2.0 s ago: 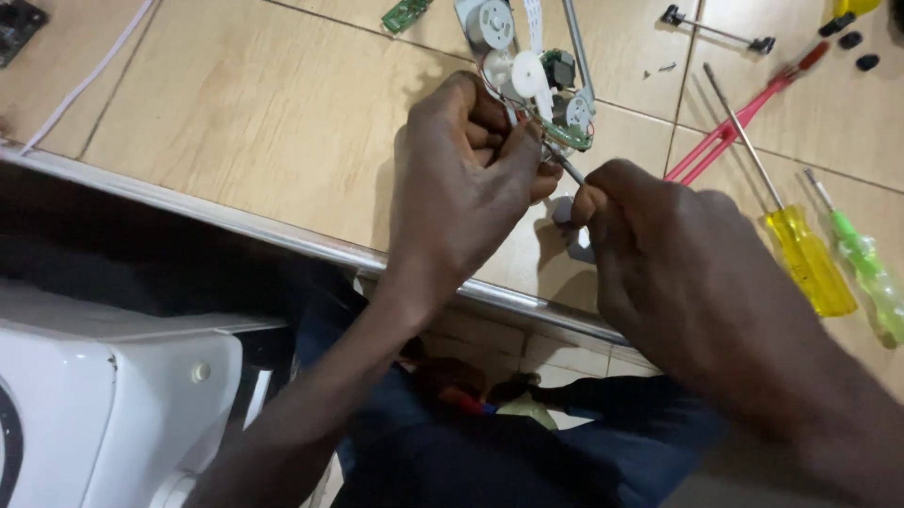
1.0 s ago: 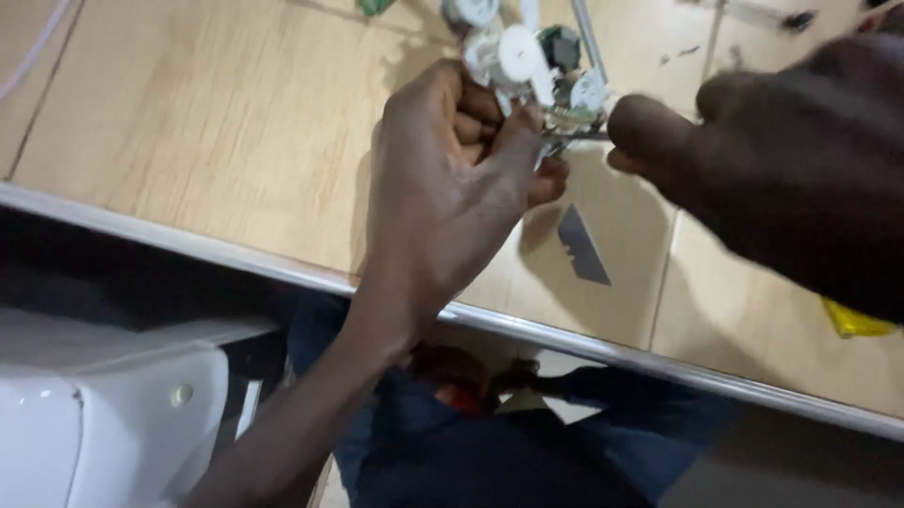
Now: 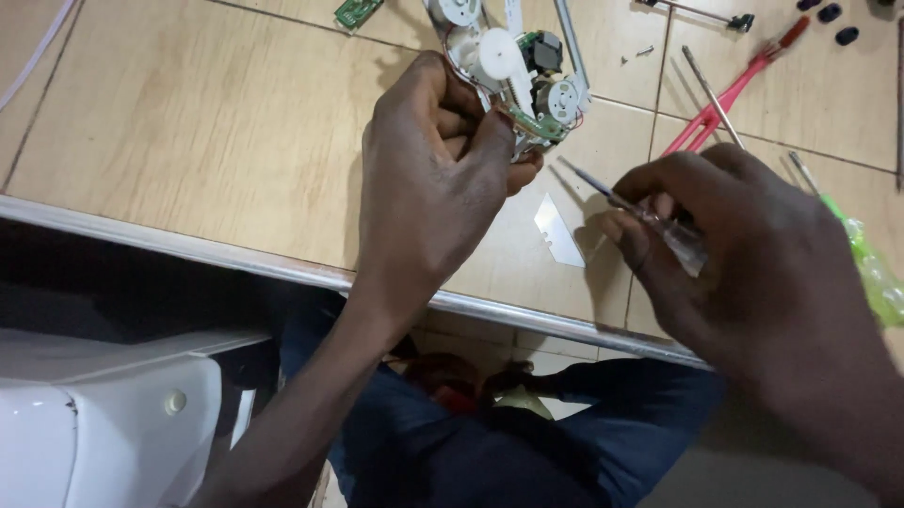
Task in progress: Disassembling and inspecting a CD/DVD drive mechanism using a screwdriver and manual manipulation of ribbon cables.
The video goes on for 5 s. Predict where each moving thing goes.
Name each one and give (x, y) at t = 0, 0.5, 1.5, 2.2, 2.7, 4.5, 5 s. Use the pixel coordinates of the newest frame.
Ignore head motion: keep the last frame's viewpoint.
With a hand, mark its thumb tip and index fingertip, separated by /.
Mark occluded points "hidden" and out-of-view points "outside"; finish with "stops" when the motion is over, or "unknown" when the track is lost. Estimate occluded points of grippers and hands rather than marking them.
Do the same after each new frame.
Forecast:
metal CD/DVD drive mechanism: (514, 54) (533, 59) (521, 51) (525, 54) (528, 60) (514, 67) (521, 46)
clear-handled tester screwdriver: (643, 216) (631, 242) stops
green-handled screwdriver: (853, 237) outside (894, 420) (635, 193) (610, 172) (576, 143) (600, 135)
left hand: (509, 113)/(495, 117) (535, 110)/(530, 86) (520, 118)/(516, 87) (520, 115)/(513, 96) (521, 114)/(512, 100) (517, 125)/(514, 123) (534, 100)/(527, 95)
right hand: (621, 226)/(623, 209) (823, 212)/(827, 185) outside/(827, 414) (636, 199)/(621, 200) (613, 166)/(612, 186) (650, 104)/(665, 164) unknown

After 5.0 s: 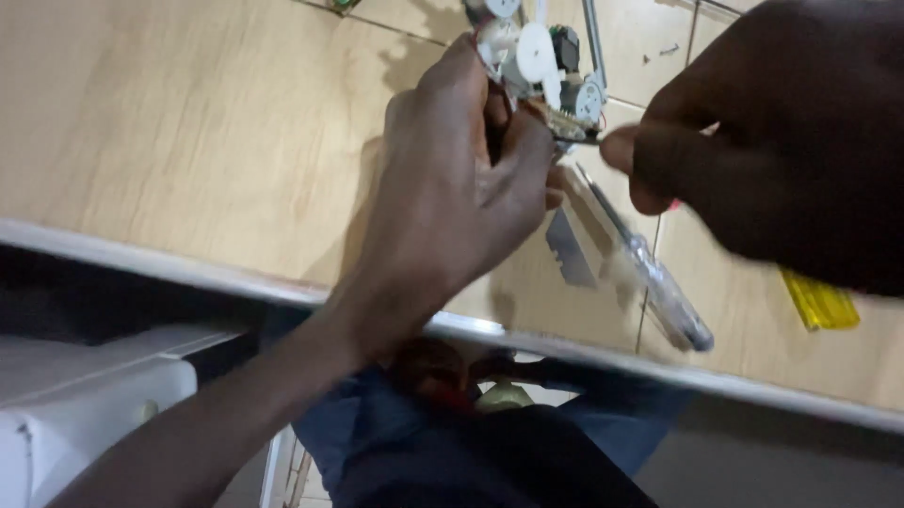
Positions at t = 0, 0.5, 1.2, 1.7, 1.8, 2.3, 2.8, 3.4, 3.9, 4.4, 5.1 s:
metal CD/DVD drive mechanism: (545, 51) (527, 28) (565, 60) (592, 67) (600, 60) (600, 78) (822, 217) hidden outside outside (774, 242)
green-handled screwdriver: (618, 151) (649, 140) (892, 229) (855, 237) (849, 240) (870, 263) stops
left hand: (557, 118)/(547, 108) (547, 112)/(539, 111) (561, 126)/(569, 94) (597, 137)/(589, 143) (601, 141)/(592, 151) (564, 128)/(568, 126) (710, 229)/(695, 258) unknown

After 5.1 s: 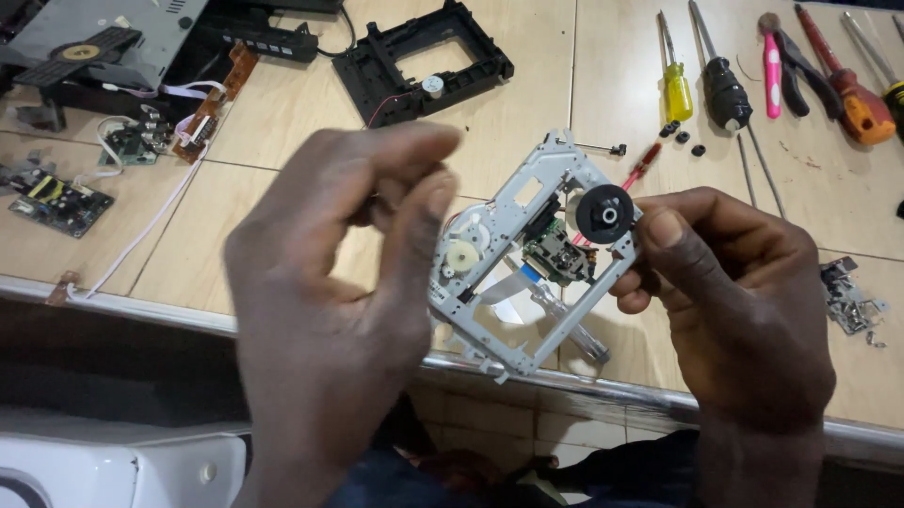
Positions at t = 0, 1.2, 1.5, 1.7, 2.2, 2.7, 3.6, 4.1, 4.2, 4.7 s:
metal CD/DVD drive mechanism: (534, 257) (507, 267) (503, 266) (501, 269) (496, 270) (496, 257) (490, 337) (495, 330) (495, 331) (492, 312)
left hand: (447, 179)/(453, 143) (421, 309)/(464, 239) (450, 317)/(474, 250) (454, 318)/(478, 267) (451, 303)/(472, 270) (447, 290)/(468, 266) (480, 308)/(470, 283) (447, 276)/(460, 255) (447, 284)/(454, 255) (444, 282)/(454, 238)
right hand: (646, 221)/(624, 229) (558, 345)/(568, 356) (574, 327)/(581, 336) (576, 332)/(578, 333) (560, 320)/(566, 345) (557, 327)/(582, 321) (520, 325)/(542, 307) (523, 310)/(547, 294) (530, 307)/(546, 293) (521, 303)/(536, 298)

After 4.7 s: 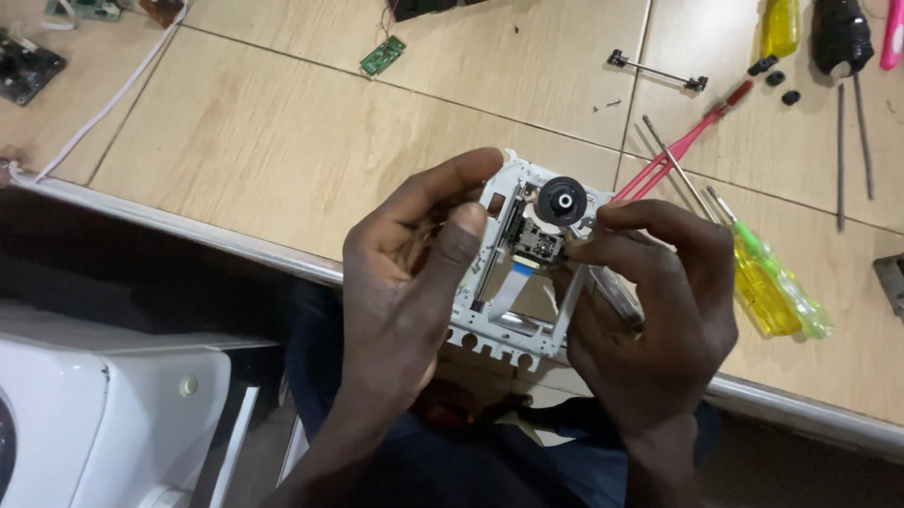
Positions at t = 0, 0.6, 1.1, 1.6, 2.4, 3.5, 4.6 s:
left hand: (481, 211)/(496, 157) (473, 199)/(492, 153) (475, 202)/(493, 157) (474, 203)/(485, 154) (471, 199)/(482, 153) (485, 198)/(484, 149) (478, 202)/(450, 196)
right hand: (562, 249)/(584, 246) (550, 253)/(570, 235) (549, 265)/(569, 245) (542, 265)/(566, 247) (582, 239)/(583, 215) (572, 246)/(577, 235) (569, 254)/(586, 264)

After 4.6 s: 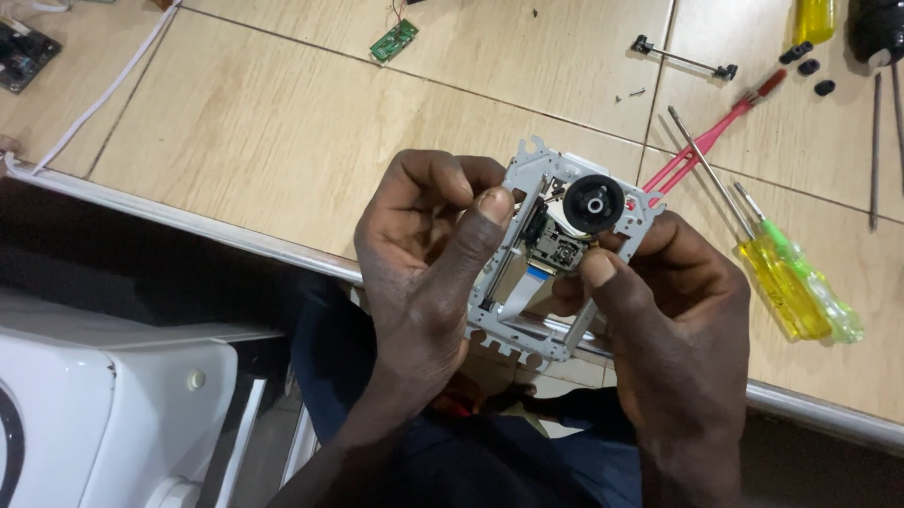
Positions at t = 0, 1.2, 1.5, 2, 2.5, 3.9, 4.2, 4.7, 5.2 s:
metal CD/DVD drive mechanism: (557, 254) (550, 244) (562, 235) (563, 244) (564, 244) (578, 242) (573, 245) (569, 246) (562, 250)
left hand: (499, 204)/(469, 198) (486, 181)/(499, 137) (453, 259)/(448, 192) (484, 271)/(469, 220) (483, 269)/(468, 233) (487, 279)/(470, 233) (499, 274)/(467, 236) (497, 284)/(462, 239) (488, 280)/(458, 238)
right hand: (592, 259)/(610, 269) (591, 247)/(619, 258) (619, 244)/(642, 253) (614, 261)/(649, 265) (624, 259)/(637, 249) (637, 257)/(648, 245) (635, 261)/(646, 241) (624, 260)/(645, 245) (620, 260)/(636, 234)

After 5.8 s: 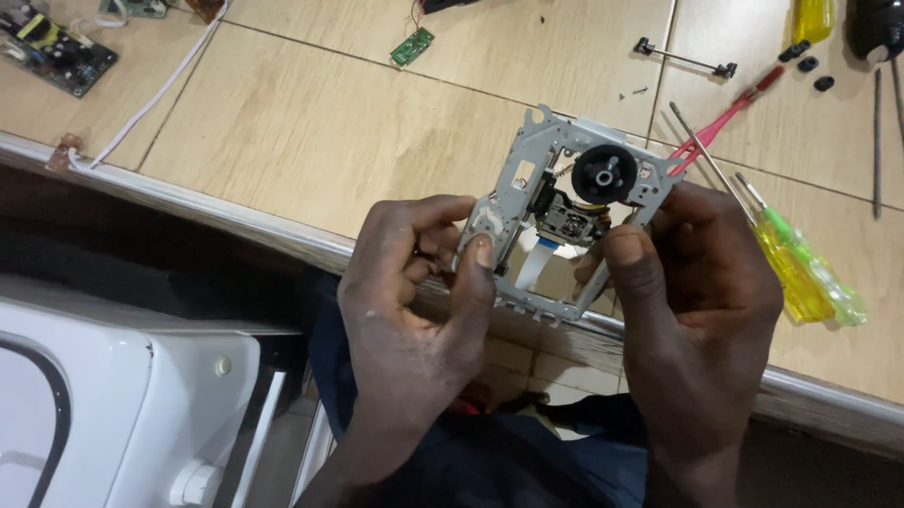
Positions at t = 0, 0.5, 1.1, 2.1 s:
left hand: (483, 240)/(472, 205) (496, 258)/(475, 202) (505, 258)/(485, 203) (508, 253)/(483, 209)
right hand: (615, 226)/(631, 205) (620, 224)/(636, 207) (634, 226)/(651, 211) (630, 239)/(644, 214)

